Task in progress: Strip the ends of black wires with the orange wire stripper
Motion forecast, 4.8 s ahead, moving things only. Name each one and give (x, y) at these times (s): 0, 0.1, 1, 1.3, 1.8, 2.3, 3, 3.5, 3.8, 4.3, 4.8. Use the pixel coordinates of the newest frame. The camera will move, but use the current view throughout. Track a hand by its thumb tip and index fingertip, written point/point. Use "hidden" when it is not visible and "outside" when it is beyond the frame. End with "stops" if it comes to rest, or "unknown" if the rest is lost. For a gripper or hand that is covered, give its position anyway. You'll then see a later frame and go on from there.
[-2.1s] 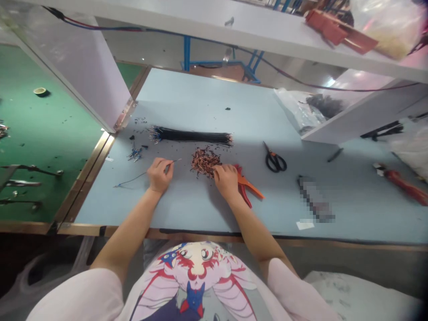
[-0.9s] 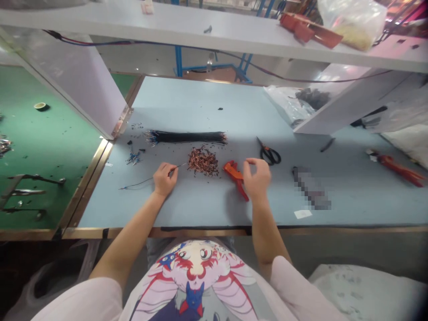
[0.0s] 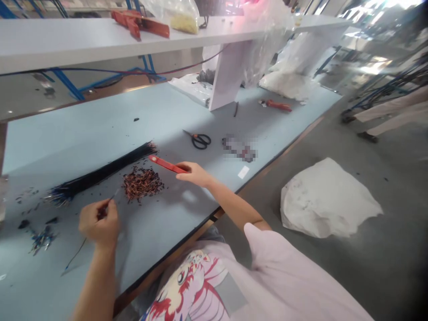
orange wire stripper: (168, 165) (151, 160) (146, 191) stops
single black wire: (90, 232) (95, 227) (90, 221) (90, 226) (104, 226) (114, 219) stops
left hand: (113, 200)/(111, 200) (108, 195)/(106, 193) (110, 195)/(110, 190) (107, 196)/(107, 196) (123, 195)/(124, 196) (137, 195)/(138, 197) (142, 196)/(144, 196) stops
right hand: (176, 175)/(173, 167) (161, 179)/(157, 168) (151, 207)/(146, 201) (152, 203)/(143, 200) (150, 199)/(142, 200) (151, 197)/(145, 198) (151, 197)/(147, 201) (151, 197)/(148, 201) (150, 196)/(149, 201) (148, 198)/(148, 202) (147, 198)/(148, 202)

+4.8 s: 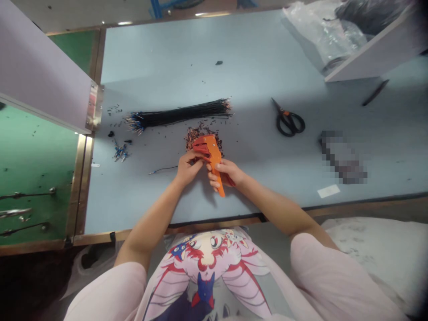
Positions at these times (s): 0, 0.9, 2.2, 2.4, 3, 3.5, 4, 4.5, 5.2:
orange wire stripper: (215, 159) (217, 153) (228, 144) (214, 158) (216, 151) (215, 153) (216, 155) (225, 150) (212, 161)
single black wire: (177, 166) (176, 162) (168, 160) (168, 161) (165, 159) (160, 164) (172, 170) (172, 178) (161, 187)
left hand: (203, 160)/(207, 159) (203, 156)/(204, 157) (193, 150)/(194, 150) (190, 149)/(194, 146) (192, 149)/(194, 148) (188, 153)/(190, 147) (206, 163)/(207, 166) (203, 165)/(204, 165) (192, 175)/(191, 163)
right hand: (216, 166)/(211, 168) (211, 158)/(216, 165) (233, 150)/(221, 151) (220, 169)/(209, 166) (217, 158)/(210, 157) (216, 160)/(211, 159) (212, 162)/(208, 160) (217, 158)/(216, 155) (203, 172)/(203, 166)

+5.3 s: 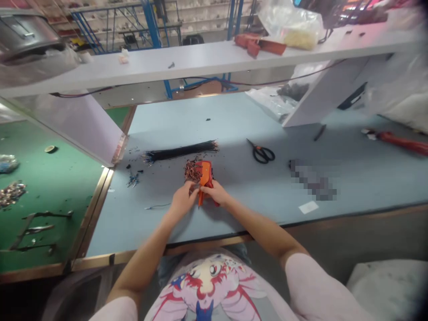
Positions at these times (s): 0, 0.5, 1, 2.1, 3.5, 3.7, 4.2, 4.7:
single black wire: (171, 204) (163, 184) (165, 187) (167, 186) stops
left hand: (196, 190)/(197, 187) (187, 178)/(188, 179) stops
right hand: (198, 189)/(199, 184) (209, 190)/(205, 191) (208, 187)/(205, 193) (207, 189)/(206, 195) (212, 184)/(206, 189) (209, 188)/(204, 193) (210, 192)/(205, 194) (208, 194)/(204, 195)

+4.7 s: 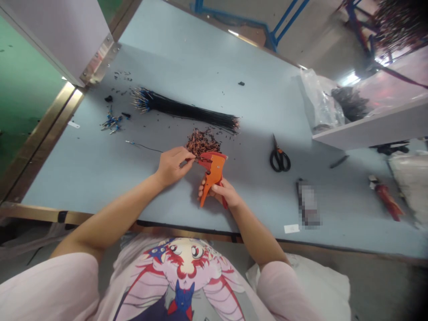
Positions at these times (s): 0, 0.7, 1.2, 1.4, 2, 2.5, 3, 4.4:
right hand: (212, 187)/(203, 183) (210, 185)/(204, 186) (208, 184)/(205, 188) (207, 184)/(207, 190) (208, 186)/(210, 194) (220, 180)/(210, 181) (215, 186)/(204, 183) (209, 189)/(201, 184)

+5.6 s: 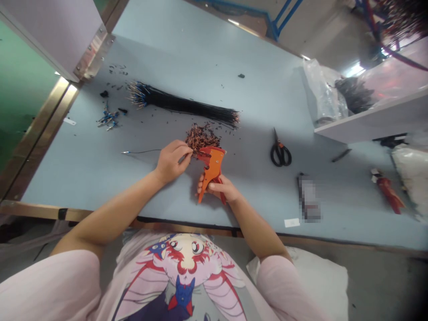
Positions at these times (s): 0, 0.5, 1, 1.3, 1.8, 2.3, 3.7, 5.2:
orange wire stripper: (213, 171) (213, 171) (213, 172) (213, 173) (214, 173) (216, 170) (251, 159) (251, 159)
single black wire: (158, 150) (161, 151) (159, 150) (159, 150) (161, 151) (160, 147) (172, 156) (162, 156)
left hand: (190, 154)/(192, 154) (192, 157)/(195, 157) (192, 157)/(195, 157) (192, 157)/(195, 158) (193, 157)/(194, 159) (191, 154)/(193, 154) (202, 172)/(199, 170) (193, 167)/(192, 166)
right hand: (209, 186)/(201, 179) (210, 185)/(201, 181) (208, 182)/(202, 183) (209, 181)/(203, 183) (207, 181)/(208, 186) (221, 182)/(206, 180) (207, 173)/(202, 167) (229, 168)/(225, 159)

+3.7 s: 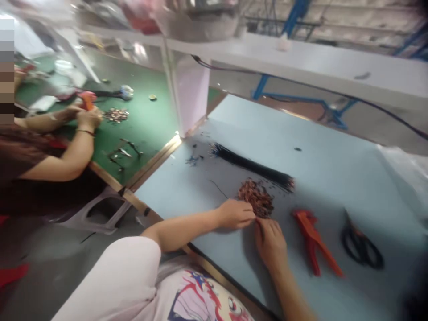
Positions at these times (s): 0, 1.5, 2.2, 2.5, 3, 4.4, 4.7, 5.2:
single black wire: (227, 198) (220, 195) (222, 197) (222, 198) (222, 198) (224, 193) (222, 190) (222, 189)
left hand: (252, 223)/(249, 220) (245, 214)/(243, 214) (247, 217)/(245, 217) (248, 218)/(246, 217) (248, 218)/(245, 218) (246, 203)/(244, 201) (243, 196)/(240, 194) (243, 198)/(241, 196)
right hand: (257, 227)/(253, 218) (283, 231)/(278, 219) (264, 226)/(262, 222) (264, 227)/(263, 222) (265, 225)/(266, 217) (257, 228)/(256, 222) (257, 231)/(252, 228) (261, 227)/(262, 216)

